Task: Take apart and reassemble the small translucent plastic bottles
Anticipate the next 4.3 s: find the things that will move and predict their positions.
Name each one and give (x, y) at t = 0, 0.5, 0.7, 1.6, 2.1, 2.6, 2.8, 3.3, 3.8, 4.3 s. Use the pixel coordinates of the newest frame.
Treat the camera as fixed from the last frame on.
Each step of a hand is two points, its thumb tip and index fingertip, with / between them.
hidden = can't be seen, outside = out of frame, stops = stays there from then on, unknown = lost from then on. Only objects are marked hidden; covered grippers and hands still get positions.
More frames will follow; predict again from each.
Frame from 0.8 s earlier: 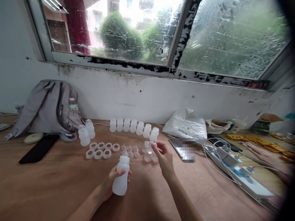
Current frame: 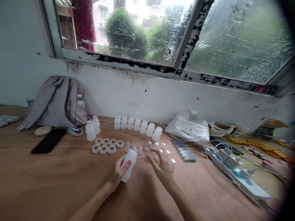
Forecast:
translucent bottle body: (128, 168) (130, 175) (129, 178) (125, 171) (128, 172) (126, 157) (122, 138) (109, 125) (112, 123) (112, 123)
white screw ring: (132, 154) (136, 162) (137, 164) (133, 157) (137, 159) (137, 159) (137, 159) (132, 163) (133, 163) (129, 160)
clear silicone nipple: (134, 149) (139, 157) (141, 158) (136, 152) (140, 155) (139, 156) (139, 156) (134, 161) (134, 160) (130, 157)
left hand: (131, 161)/(133, 159) (135, 167)/(136, 172) (130, 163)/(138, 175) (127, 159)/(136, 166) (130, 161)/(135, 170) (126, 153)/(129, 153) (125, 141)/(122, 133) (113, 128)/(109, 123) (116, 125)/(111, 120) (123, 158)/(125, 151)
right hand: (149, 156)/(150, 151) (134, 153)/(133, 158) (136, 157)/(133, 158) (140, 152)/(137, 157) (142, 151)/(141, 155) unknown

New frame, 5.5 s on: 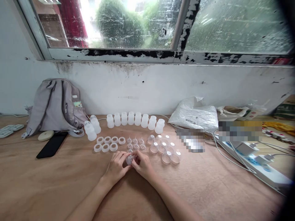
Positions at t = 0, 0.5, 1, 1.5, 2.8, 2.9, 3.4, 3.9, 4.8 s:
translucent bottle body: (96, 125) (96, 125) (96, 125) (96, 125) (106, 124) (112, 130) (132, 158) (131, 175) (131, 171)
clear dome cap: (93, 118) (93, 118) (93, 118) (93, 118) (103, 116) (109, 123) (134, 148) (138, 151) (138, 146)
white screw ring: (129, 161) (123, 153) (121, 149) stops
white screw ring: hidden hidden hidden hidden hidden hidden (133, 152) (136, 157) (136, 155)
clear silicone nipple: (131, 158) (137, 154) stops
left hand: (131, 165)/(132, 154) (123, 156)/(124, 148) (120, 154)/(121, 156) (120, 155)/(123, 152) (107, 119)/(106, 114) (114, 124)/(114, 118) (137, 162)/(133, 148) (138, 173)/(141, 164) (132, 168)/(141, 162)
right hand: (135, 160)/(132, 157) (139, 158)/(137, 153) (140, 156)/(139, 153) (139, 154)/(138, 152) (142, 153)/(138, 150) (142, 153)/(138, 150) (145, 152)/(142, 146) (139, 150)/(137, 144) (140, 149)/(137, 143)

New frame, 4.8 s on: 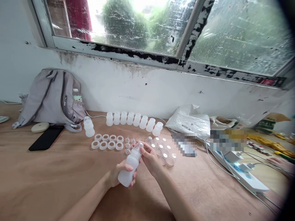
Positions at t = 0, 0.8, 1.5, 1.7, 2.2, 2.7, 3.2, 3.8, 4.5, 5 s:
translucent bottle body: (129, 170) (126, 167) (127, 169) (127, 173) (129, 181) (124, 177) (129, 178) (128, 170) (109, 133) (102, 120)
clear dome cap: (139, 146) (159, 157) (156, 158) stops
white screw ring: (136, 154) (132, 152) (132, 154) (133, 158) (137, 164) (133, 161) (137, 162) (141, 151) (124, 172) (124, 171)
clear silicone nipple: (137, 149) (133, 147) (134, 149) (136, 153) (140, 158) (137, 155) (141, 156) (146, 148) (129, 168) (127, 168)
left hand: (131, 167)/(139, 161) (132, 168)/(134, 159) (135, 171)/(134, 163) (134, 175)/(137, 165) (133, 183)/(141, 174) (124, 168)/(134, 177) (130, 177)/(141, 175) (129, 168)/(138, 165) unknown
right hand: (141, 149)/(138, 143) (156, 157)/(156, 152) (138, 155)/(138, 152) (131, 154)/(140, 161) (135, 160)/(137, 162) (140, 161)/(133, 152) (143, 149)/(142, 154) (150, 146)/(146, 146) (128, 171)/(127, 171) (125, 175)/(125, 169)

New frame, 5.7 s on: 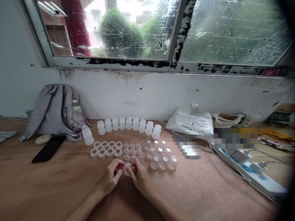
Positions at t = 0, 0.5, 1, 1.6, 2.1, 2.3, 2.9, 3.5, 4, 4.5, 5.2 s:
translucent bottle body: (88, 136) (88, 136) (88, 136) (88, 136) (88, 136) (88, 136) (86, 132) (129, 183) (126, 190) (129, 193) (131, 175)
clear dome cap: (85, 129) (85, 129) (85, 129) (85, 129) (85, 129) (85, 129) (83, 126) (136, 164) (138, 168) (141, 168) (138, 161)
white screw ring: (128, 170) (125, 172) (102, 162) (91, 163) stops
white screw ring: hidden hidden hidden hidden hidden hidden (85, 129) (135, 169) (136, 173) (139, 175) (137, 166)
clear silicone nipple: (129, 166) (127, 168) (139, 160) stops
left hand: (123, 170)/(125, 168) (129, 176)/(130, 167) (105, 166)/(102, 158) (93, 164)/(89, 158) (92, 163)/(88, 157) (95, 166)/(93, 160) (92, 134)/(86, 133) (135, 186)/(136, 178) (127, 176)/(138, 180) (131, 193)/(140, 182) (131, 183)/(132, 164)
right hand: (128, 168)/(132, 170) (128, 169)/(130, 171) (136, 161)/(138, 156) (144, 165)/(140, 158) (142, 161)/(140, 156) (141, 161)/(139, 155) (139, 159)/(140, 151) (139, 157)/(134, 157) (140, 159)/(137, 163) (146, 162)/(140, 164) (145, 157)/(140, 158)

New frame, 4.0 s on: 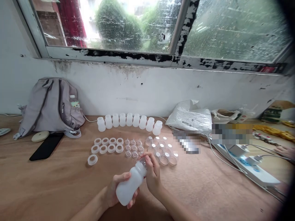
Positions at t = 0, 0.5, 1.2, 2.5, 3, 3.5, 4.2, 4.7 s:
translucent bottle body: (130, 186) (133, 188) (135, 171) (115, 163) (116, 163) (121, 168) (131, 185) (125, 178)
clear dome cap: (143, 164) (146, 165) (143, 157) (196, 162) (176, 142) (169, 143) stops
white screw ring: (140, 169) (143, 171) (141, 162) (117, 149) (118, 148) (125, 152) (140, 167) (133, 161)
clear silicone nipple: hidden hidden hidden (118, 143) (119, 142) (126, 145) (143, 164) (136, 157)
left hand: (131, 172)/(142, 176) (136, 189)/(144, 178) (135, 179)/(136, 161) (117, 157)/(121, 158) (118, 157)/(122, 158) (127, 165)/(127, 164) (137, 185)/(140, 181) (126, 170)/(134, 172)
right hand: (144, 155)/(141, 159) (151, 158)/(144, 160) (148, 153)/(143, 154) (186, 160)/(189, 154) (171, 143)/(172, 139) (163, 140)/(163, 138) (134, 162)/(143, 169) (135, 163)/(135, 162)

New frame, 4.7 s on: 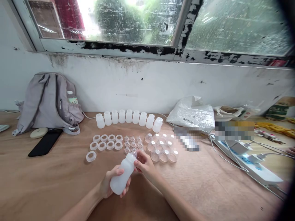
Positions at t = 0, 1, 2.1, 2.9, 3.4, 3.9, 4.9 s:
translucent bottle body: (122, 176) (124, 176) (101, 147) (91, 123) stops
white screw ring: (131, 159) (134, 160) (132, 161) (131, 164) (126, 163) stops
clear silicone nipple: (134, 155) (138, 155) (136, 157) (132, 161) (129, 161) (130, 163) (132, 160)
left hand: (123, 168)/(132, 169) (127, 171)/(134, 170) (100, 142)/(107, 140) (97, 125)/(90, 121) (124, 166)/(128, 158) (126, 169)/(129, 161) (122, 170)/(127, 160)
right hand: (133, 161)/(133, 159) (140, 152)/(138, 153) (136, 155)/(135, 157) (131, 164)/(130, 162) (131, 165)/(129, 162) (133, 167)/(130, 164) (135, 165)/(130, 159)

